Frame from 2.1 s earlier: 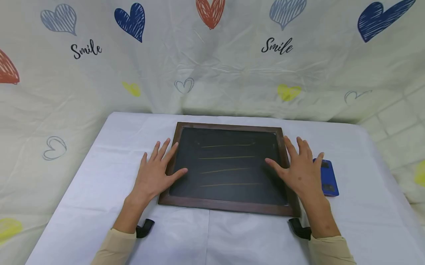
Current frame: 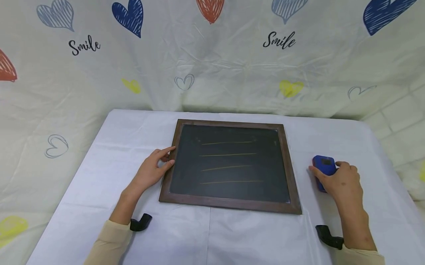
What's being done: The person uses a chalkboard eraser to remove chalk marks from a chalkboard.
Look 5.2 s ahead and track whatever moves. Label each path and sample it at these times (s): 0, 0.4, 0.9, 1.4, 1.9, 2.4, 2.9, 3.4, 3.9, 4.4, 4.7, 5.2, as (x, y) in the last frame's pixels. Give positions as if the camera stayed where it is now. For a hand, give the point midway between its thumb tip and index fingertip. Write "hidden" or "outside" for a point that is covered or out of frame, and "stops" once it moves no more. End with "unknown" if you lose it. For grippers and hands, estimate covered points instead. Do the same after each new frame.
blue chalkboard eraser: (327, 174) (327, 173) (316, 155) (300, 143) (285, 138) (275, 138) (274, 138) (273, 138) (266, 138) (251, 138) (243, 138) (232, 138)
right hand: (334, 167) (335, 167) (321, 151) (302, 142) (286, 138) (276, 137) (279, 140) (279, 140) (272, 139) (257, 139) (249, 140) (236, 140)

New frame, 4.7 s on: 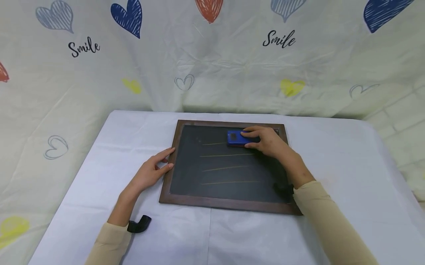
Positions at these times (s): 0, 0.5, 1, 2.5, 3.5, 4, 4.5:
blue chalkboard eraser: (244, 138) (232, 138) (216, 138) (225, 136) (264, 138) stops
right hand: (249, 140) (236, 140) (220, 141) (230, 139) (269, 141) stops

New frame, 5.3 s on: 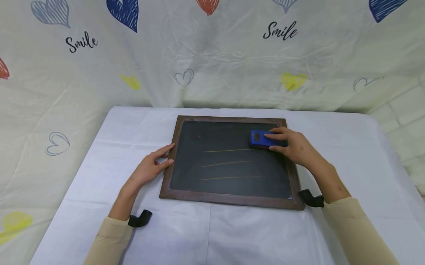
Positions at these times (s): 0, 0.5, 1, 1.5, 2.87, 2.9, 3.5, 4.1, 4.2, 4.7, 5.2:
blue chalkboard eraser: (268, 140) (269, 146) (268, 146) (253, 144) (216, 146) (215, 146) (205, 148) (219, 146) (222, 145) (245, 145) (259, 145)
right hand: (274, 142) (274, 148) (273, 148) (259, 147) (220, 148) (219, 148) (210, 149) (224, 148) (228, 147) (250, 147) (265, 148)

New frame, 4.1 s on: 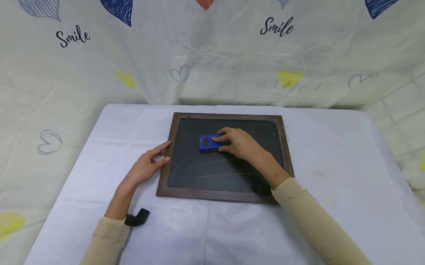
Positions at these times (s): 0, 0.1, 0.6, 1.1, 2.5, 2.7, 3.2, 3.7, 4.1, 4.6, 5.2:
blue chalkboard eraser: (216, 143) (219, 142) (242, 142) (256, 142) (265, 145) (265, 148) (266, 153) (266, 153) (257, 154) (242, 155) (229, 156)
right hand: (221, 145) (226, 145) (247, 144) (262, 145) (271, 147) (272, 151) (273, 155) (272, 156) (264, 157) (248, 156) (235, 158)

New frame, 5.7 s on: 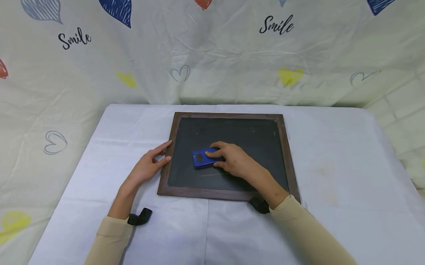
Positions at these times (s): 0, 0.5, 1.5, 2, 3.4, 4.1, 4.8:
blue chalkboard eraser: (210, 158) (202, 158) (228, 151) (252, 150) (271, 152) (277, 171) (266, 171)
right hand: (215, 159) (207, 160) (234, 154) (258, 151) (278, 155) (285, 175) (273, 175)

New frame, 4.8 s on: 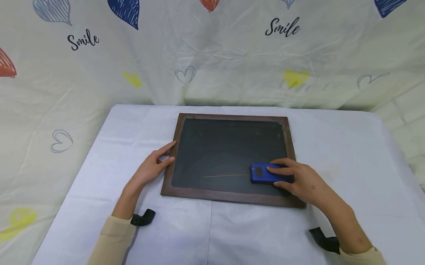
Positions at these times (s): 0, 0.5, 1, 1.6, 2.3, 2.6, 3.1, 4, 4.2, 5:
blue chalkboard eraser: (271, 174) (262, 173) (245, 170) (223, 169) (201, 168) (201, 168) (201, 168) (240, 145) (252, 143) (285, 139)
right hand: (277, 178) (268, 176) (252, 174) (228, 172) (206, 171) (206, 171) (207, 170) (246, 147) (259, 146) (291, 141)

